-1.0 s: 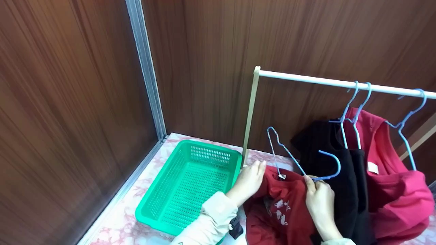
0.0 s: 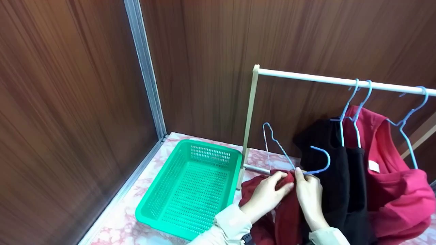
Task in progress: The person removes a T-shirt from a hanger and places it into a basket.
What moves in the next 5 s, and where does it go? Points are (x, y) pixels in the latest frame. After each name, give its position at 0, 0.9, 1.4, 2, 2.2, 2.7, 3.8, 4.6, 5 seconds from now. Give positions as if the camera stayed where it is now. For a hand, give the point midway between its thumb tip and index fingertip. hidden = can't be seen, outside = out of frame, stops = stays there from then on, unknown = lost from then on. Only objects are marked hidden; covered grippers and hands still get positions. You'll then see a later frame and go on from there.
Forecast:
dark red printed T-shirt: (281, 210) (284, 213) (285, 214) (283, 214) (283, 213) (280, 214) (279, 212) (268, 202) (267, 203)
blue wire hanger: (296, 170) (294, 166) (291, 165) (289, 165) (289, 163) (288, 158) (297, 151) (302, 148) (303, 148)
left hand: (294, 179) (291, 181) (292, 182) (290, 181) (289, 182) (285, 180) (286, 195) (284, 218) (279, 225)
right hand: (299, 169) (295, 163) (288, 169) (287, 169) (287, 166) (289, 159) (298, 154) (305, 154) (305, 153)

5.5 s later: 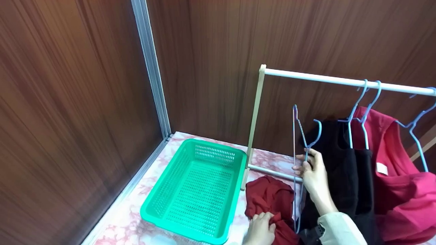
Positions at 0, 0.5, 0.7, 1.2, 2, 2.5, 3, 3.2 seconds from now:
dark red printed T-shirt: (272, 204) (272, 202) (273, 202) (272, 205) (271, 206) (274, 206) (268, 193) hidden
blue wire hanger: (305, 149) (302, 149) (302, 149) (299, 148) (300, 145) (299, 141) (300, 131) hidden
left hand: (279, 218) (282, 220) (284, 223) (284, 222) (282, 224) (278, 204) (264, 180) unknown
right hand: (309, 154) (306, 152) (307, 153) (302, 155) (302, 156) (302, 154) (302, 144) unknown

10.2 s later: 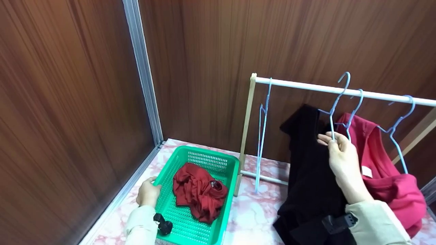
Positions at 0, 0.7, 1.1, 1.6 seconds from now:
black T-shirt: (311, 177) (308, 179) (304, 185) hidden
blue wire hanger: (331, 114) (329, 126) (328, 141) hidden
right hand: (332, 133) (328, 147) (328, 164) unknown

